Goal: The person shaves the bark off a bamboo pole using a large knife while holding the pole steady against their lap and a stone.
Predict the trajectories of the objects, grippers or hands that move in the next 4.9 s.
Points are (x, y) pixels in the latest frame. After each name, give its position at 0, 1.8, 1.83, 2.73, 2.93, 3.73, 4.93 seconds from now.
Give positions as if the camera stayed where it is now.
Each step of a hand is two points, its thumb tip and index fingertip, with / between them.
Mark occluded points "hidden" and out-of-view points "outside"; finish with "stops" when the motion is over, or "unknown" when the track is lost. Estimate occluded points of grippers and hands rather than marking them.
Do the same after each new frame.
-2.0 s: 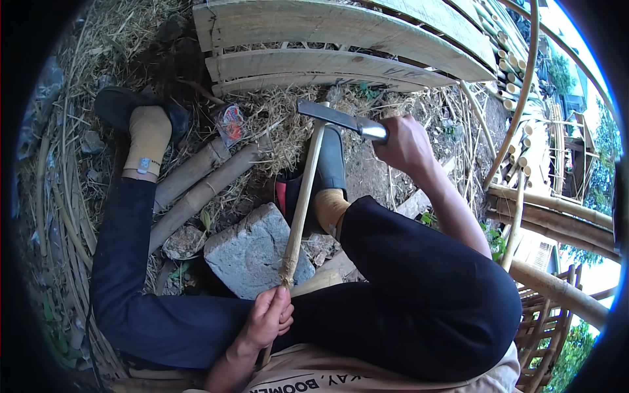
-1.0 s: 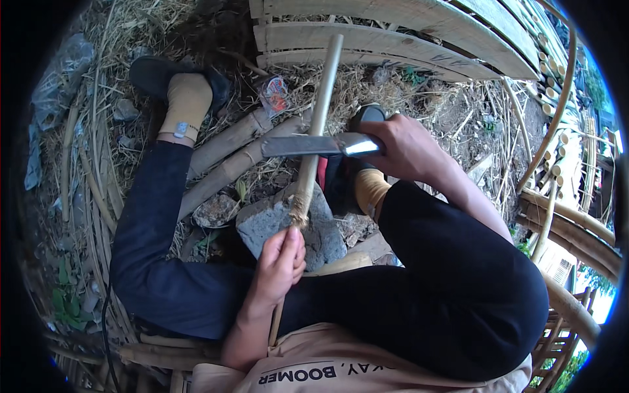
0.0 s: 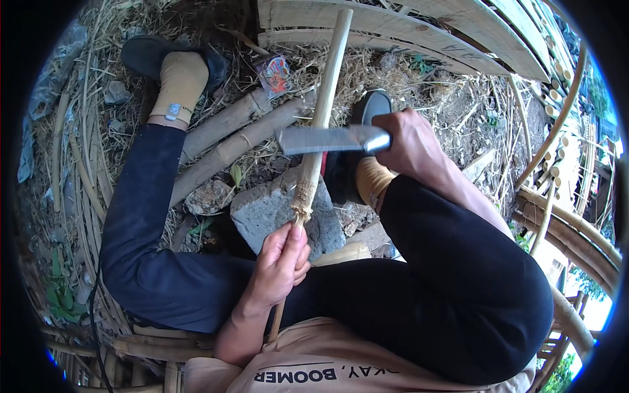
thin bamboo pole: (309, 182) (313, 164) (313, 164) (323, 174) (323, 172) (318, 167) (342, 182)
large steel knife: (339, 140) (335, 125) (336, 126) (364, 89) (376, 75) (353, 141) (393, 96)
left hand: (298, 224)/(300, 250) (297, 198)/(294, 231) (298, 198)/(295, 231) (304, 208)/(307, 239) (305, 207)/(315, 232) (306, 202)/(308, 230) (317, 223)/(316, 252)
right hand: (383, 145)/(378, 133) (379, 132)/(385, 125) (379, 133)/(385, 126) (389, 113)/(382, 103) (386, 94)/(396, 99) (395, 143)/(390, 132) (413, 122)/(417, 120)

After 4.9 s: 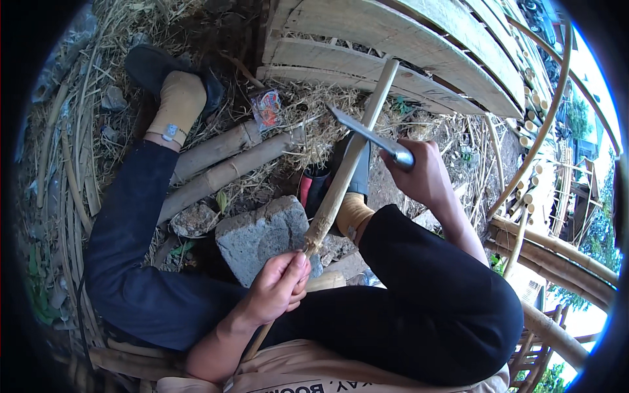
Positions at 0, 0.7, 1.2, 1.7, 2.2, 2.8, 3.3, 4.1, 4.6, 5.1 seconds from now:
thin bamboo pole: (325, 216) (279, 196) (292, 196) (298, 200) (294, 203) (301, 201) (302, 206) (305, 212) (287, 203) (290, 203)
large steel knife: (375, 139) (316, 153) (330, 149) (321, 173) (366, 103) (333, 167) (351, 156) (342, 161) (317, 167) (319, 168)
left hand: (302, 253)/(299, 279) (264, 228)/(264, 256) (278, 231)/(280, 260) (284, 232)/(285, 261) (280, 236)/(282, 264) (285, 236)/(287, 263) (284, 237)/(282, 267) (288, 243)/(285, 273) (272, 238)/(272, 268) (277, 237)/(277, 266)
right hand: (392, 163)/(396, 161) (350, 172)/(371, 161) (368, 145)/(364, 137) (362, 175)/(354, 165) (381, 135)/(382, 129) (360, 159)/(367, 157) (372, 160)/(376, 156) (385, 163)/(386, 158) (360, 172)/(358, 164) (359, 167)/(359, 159)

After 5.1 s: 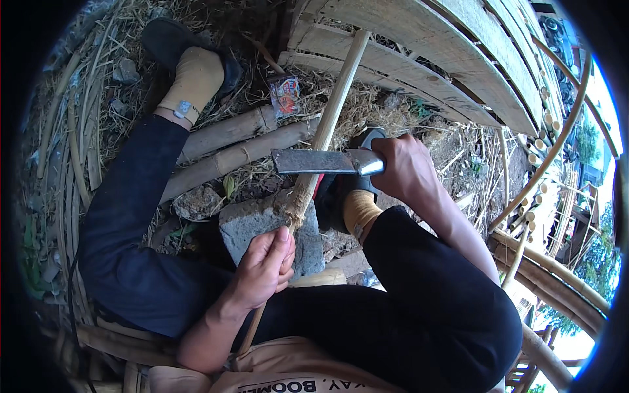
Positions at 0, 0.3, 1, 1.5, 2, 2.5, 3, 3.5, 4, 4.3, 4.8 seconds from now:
thin bamboo pole: (302, 195) (306, 195) (314, 196) (314, 199) (308, 199) (299, 197) (312, 198) (302, 193) stops
large steel knife: (333, 162) (376, 108) (350, 160) (390, 98) (346, 163) (324, 173) (335, 169) (329, 164) (368, 106) (370, 118) (340, 155)
right hand: (374, 165)/(375, 157) (406, 131)/(403, 125) (373, 169)/(375, 157) (406, 128)/(406, 123) (386, 172)/(389, 162) (364, 181)/(366, 162) (376, 183)/(380, 167) (371, 178)/(373, 168) (402, 132)/(401, 127) (395, 142)/(397, 138) (385, 167)/(386, 159)

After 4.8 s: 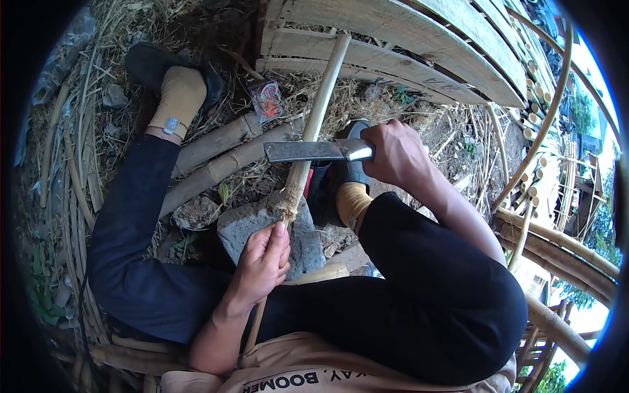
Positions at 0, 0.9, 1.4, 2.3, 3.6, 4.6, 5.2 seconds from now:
large steel knife: (324, 150) (334, 164) (338, 156) (342, 133) (339, 124) (321, 140) (316, 153)
left hand: (281, 223)/(280, 251) (287, 225)/(287, 251) (284, 225)/(285, 249) (291, 234)/(287, 251) (277, 220)/(282, 254) (284, 237)/(275, 263) (276, 229)/(272, 257)
right hand: (370, 156)/(371, 149) (373, 172)/(373, 165) (376, 152)/(375, 144) (381, 147)/(382, 142) (372, 139)/(371, 132) (349, 165)/(355, 152) (352, 167)/(358, 155)

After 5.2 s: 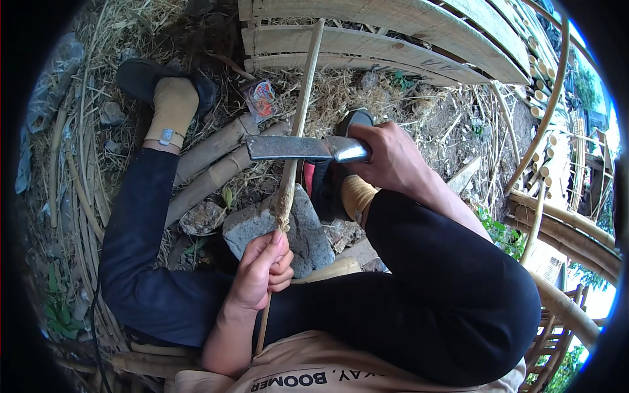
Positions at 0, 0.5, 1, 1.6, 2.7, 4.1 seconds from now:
left hand: (277, 230)/(275, 259) (276, 230)/(276, 258) (294, 240)/(290, 247) (290, 251)/(292, 255) (277, 247)/(291, 262) (275, 245)/(280, 261)
right hand: (351, 160)/(357, 147) (353, 163)/(359, 148) (352, 164)/(357, 148) (354, 164)/(356, 147) (364, 156)/(364, 143) (366, 149)/(368, 134)

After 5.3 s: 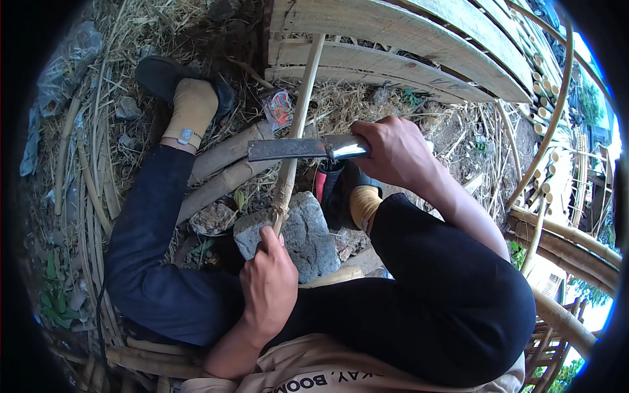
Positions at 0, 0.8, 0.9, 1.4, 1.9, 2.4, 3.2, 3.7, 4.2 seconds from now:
thin bamboo pole: (284, 189) (282, 188) (285, 188) (292, 190) (294, 193) (299, 194) (306, 196) (306, 201) (316, 203)
large steel knife: (313, 147) (312, 149) (315, 148) (317, 146) (356, 97) (320, 154) (348, 131) (332, 145) (357, 132)
left hand: (279, 241)/(269, 238) (269, 226)/(281, 244) (271, 226)/(283, 244) (279, 232)/(289, 252) (279, 234)/(289, 255) (284, 234)/(297, 242) (291, 237)/(301, 249) (294, 238)/(302, 255) (297, 240)/(305, 257)
right hand: (360, 156)/(364, 144) (353, 158)/(356, 148) (354, 159)/(356, 149) (359, 152)/(359, 143) (384, 124)/(380, 114) (360, 161)/(357, 151) (379, 142)/(377, 135) (373, 147)/(371, 138) (387, 143)/(391, 141)

